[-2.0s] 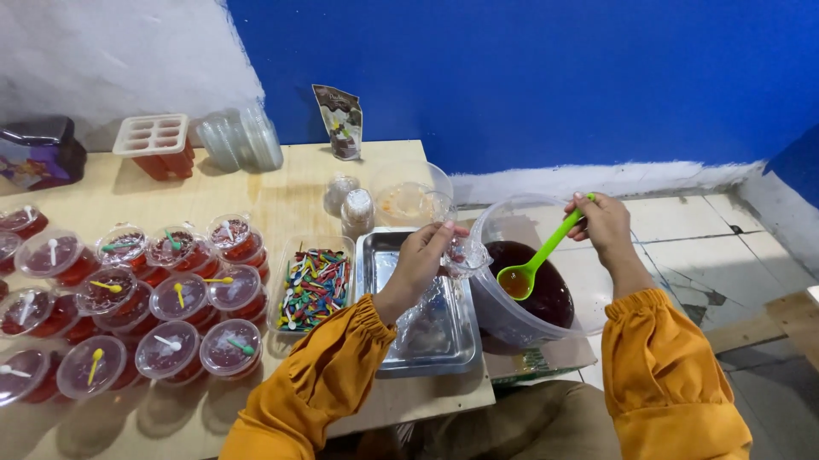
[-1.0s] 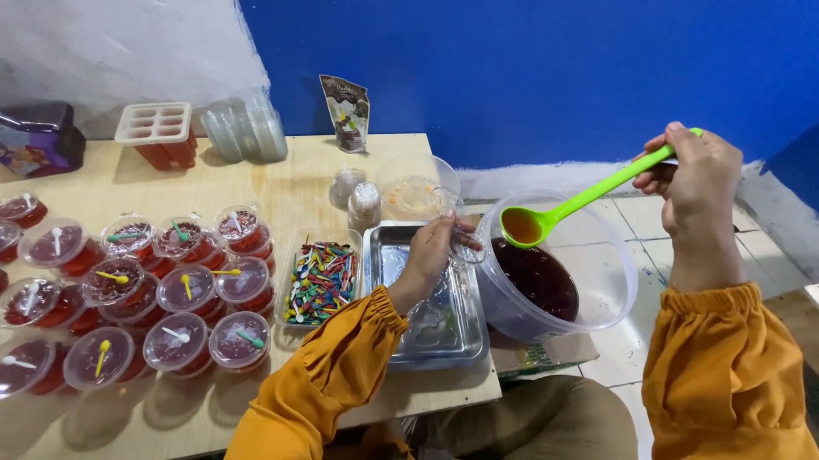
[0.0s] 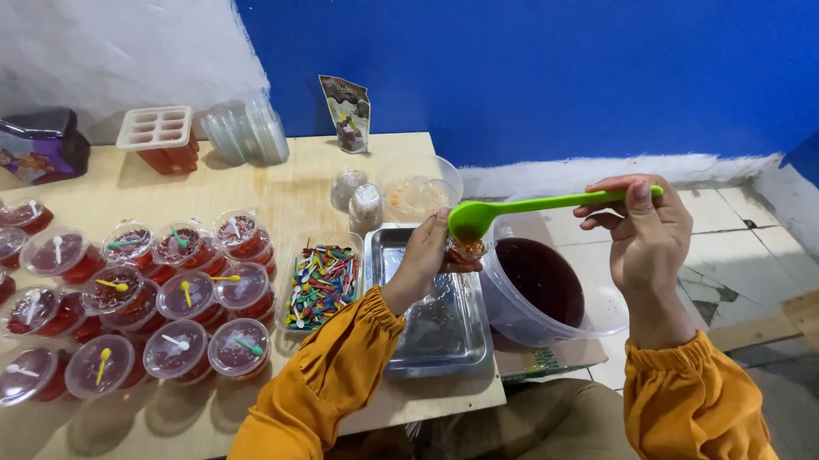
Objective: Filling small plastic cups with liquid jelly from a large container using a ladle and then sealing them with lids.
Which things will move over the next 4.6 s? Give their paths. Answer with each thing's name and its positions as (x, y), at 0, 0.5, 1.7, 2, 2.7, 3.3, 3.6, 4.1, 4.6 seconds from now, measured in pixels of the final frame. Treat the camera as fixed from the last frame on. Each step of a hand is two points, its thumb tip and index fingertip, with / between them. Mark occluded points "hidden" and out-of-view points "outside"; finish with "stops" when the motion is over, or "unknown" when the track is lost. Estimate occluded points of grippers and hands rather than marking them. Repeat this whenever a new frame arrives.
green plastic ladle: (537, 204) (606, 203) (593, 244) (594, 223) (545, 202) (543, 200) (536, 200) (541, 197) (471, 263)
small clear cup with hinged lid: (465, 250) (469, 253) (473, 249) (472, 250) (471, 250) (470, 250) (471, 249) (462, 252) (408, 252)
left hand: (445, 210)/(465, 214) (454, 214)/(476, 218) (456, 211)/(480, 224) (458, 214)/(478, 228) (458, 213)/(468, 227) (456, 219)/(467, 229) (457, 216)/(468, 228) (451, 220)/(465, 226) (392, 219)/(410, 224)
right hand: (641, 180)/(609, 189) (728, 189)/(691, 195) (670, 204)/(647, 217) (685, 173)/(659, 188) (648, 154)/(612, 172) (653, 168)/(615, 179) (658, 172)/(617, 184) (655, 157)/(619, 174) (502, 192)/(503, 197)

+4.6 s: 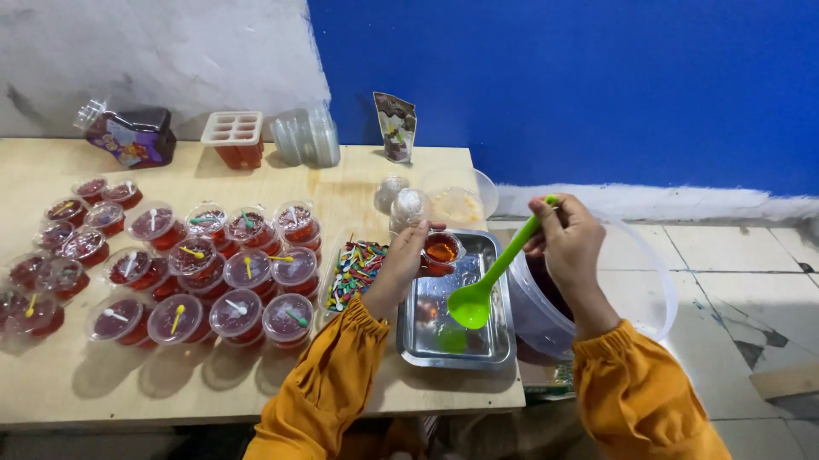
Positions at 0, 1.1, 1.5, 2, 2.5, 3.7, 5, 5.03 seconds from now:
green plastic ladle: (499, 267) (448, 303) stops
small clear cup with hinged lid: (439, 253) (442, 274) (440, 275) (442, 277) (445, 272) stops
left hand: (426, 220)/(444, 227) (423, 234)/(453, 243) (426, 232)/(459, 242) (428, 243)/(441, 232) (433, 243)/(435, 237) (441, 247)/(451, 257) (450, 251)/(456, 256) (450, 251)/(455, 255)
right hand: (535, 201)/(536, 207) (489, 227)/(456, 242) (449, 263)/(450, 258) (450, 259)/(461, 278) (451, 265)/(459, 279) (457, 253)/(458, 265) (447, 268)/(446, 269) (448, 265)/(446, 270)

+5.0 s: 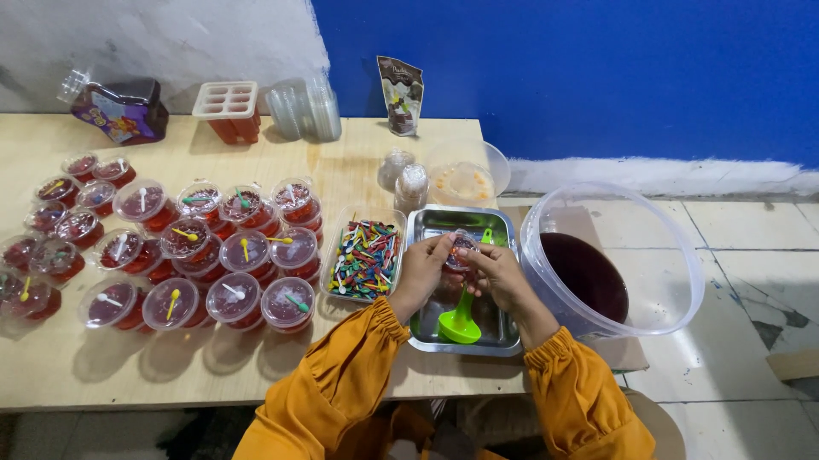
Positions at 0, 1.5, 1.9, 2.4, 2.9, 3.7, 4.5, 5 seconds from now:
tiny red plastic spoon: hidden hidden hidden hidden hidden hidden (406, 227) (440, 222)
left hand: (462, 236)/(467, 239) (446, 249)/(444, 220) (449, 257)/(439, 218) (449, 252)/(442, 216) (380, 242)/(380, 228) (368, 257)/(366, 250) (405, 232)/(406, 229) (431, 221)/(431, 219)
right hand: (459, 249)/(456, 254) (465, 244)/(463, 232) (467, 246)/(467, 228) (458, 250)/(468, 223) (411, 245)/(406, 233) (382, 249)/(383, 250) (413, 225)/(413, 217) (448, 226)/(449, 217)

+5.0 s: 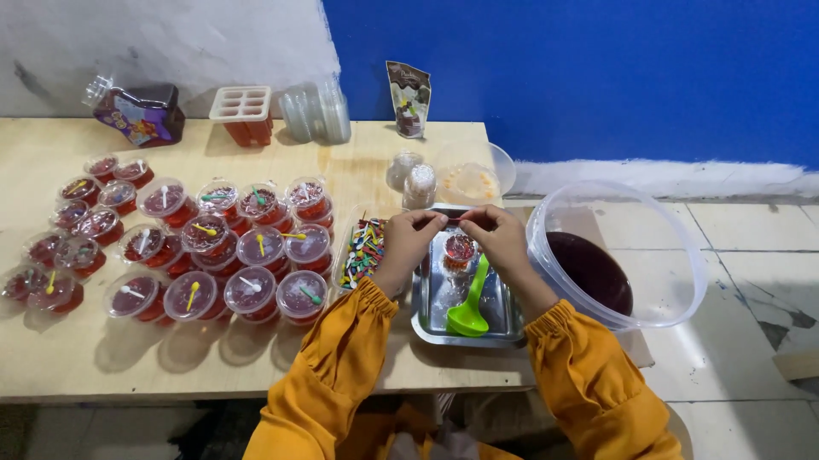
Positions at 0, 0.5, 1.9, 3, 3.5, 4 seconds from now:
small clear cup with hinged lid: (458, 252) (458, 252) (458, 252) (395, 234) (264, 253) (239, 250)
tiny red plastic spoon: (453, 220) (459, 230) (455, 247) (386, 239) (250, 257) (226, 250)
left hand: (444, 219)/(444, 217) (451, 232)/(449, 233) (441, 239)/(441, 234) (388, 251)/(380, 227) (248, 264)/(245, 243) (239, 269)/(222, 244)
right hand: (460, 224)/(461, 215) (465, 227)/(470, 227) (470, 238)/(468, 233) (415, 221)/(415, 215) (288, 249)/(290, 234) (267, 247)/(271, 232)

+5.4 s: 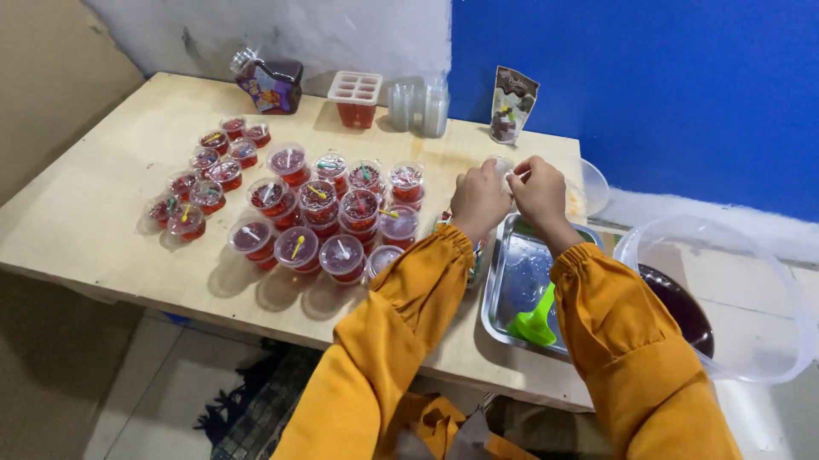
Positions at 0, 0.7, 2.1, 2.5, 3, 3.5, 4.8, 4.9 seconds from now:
green plastic ladle: (544, 304) (544, 304) (544, 304) (540, 303) (596, 279) outside (678, 260) (682, 270)
small clear cup with hinged lid: hidden (513, 175) (557, 245) (549, 242) (534, 237) (583, 250) (598, 254) (600, 254)
left hand: (506, 193)/(494, 162) (510, 197)/(493, 161) (556, 222)/(563, 224) (546, 220)/(550, 220) (517, 203)/(541, 206) (575, 200)/(604, 228) (586, 209)/(611, 242) (588, 210)/(611, 241)
right hand: (510, 177)/(518, 174) (503, 179)/(523, 167) (558, 257)/(555, 251) (535, 281)/(551, 260) (583, 269)/(649, 214) outside (676, 250)/(664, 248) (675, 256)/(662, 247)

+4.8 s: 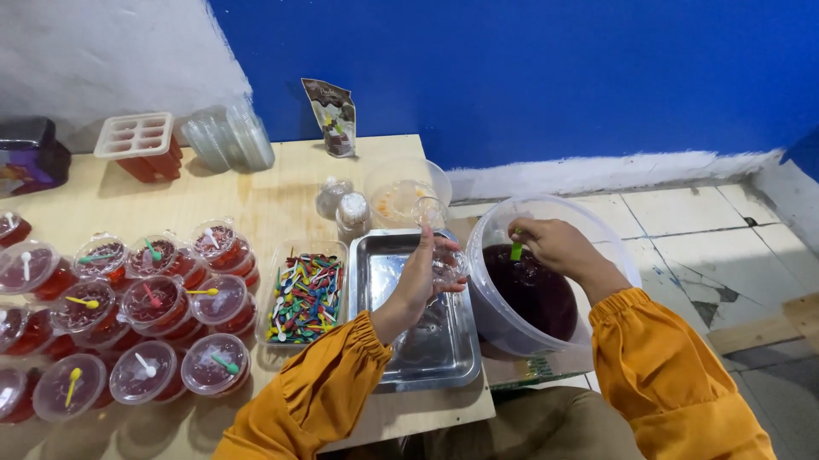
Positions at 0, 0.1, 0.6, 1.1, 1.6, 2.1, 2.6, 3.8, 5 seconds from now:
green plastic ladle: (516, 252) (522, 259) (512, 274) (518, 246) (520, 288) (522, 250) (516, 281) (512, 259) (531, 265)
right hand: (517, 235)/(509, 235) (518, 241)/(508, 233) (516, 232)/(511, 240) (526, 224)/(524, 224) (517, 249)/(512, 260) (530, 223)/(528, 226) (519, 247)/(510, 255) (530, 225)/(520, 229) (543, 205)/(537, 225)

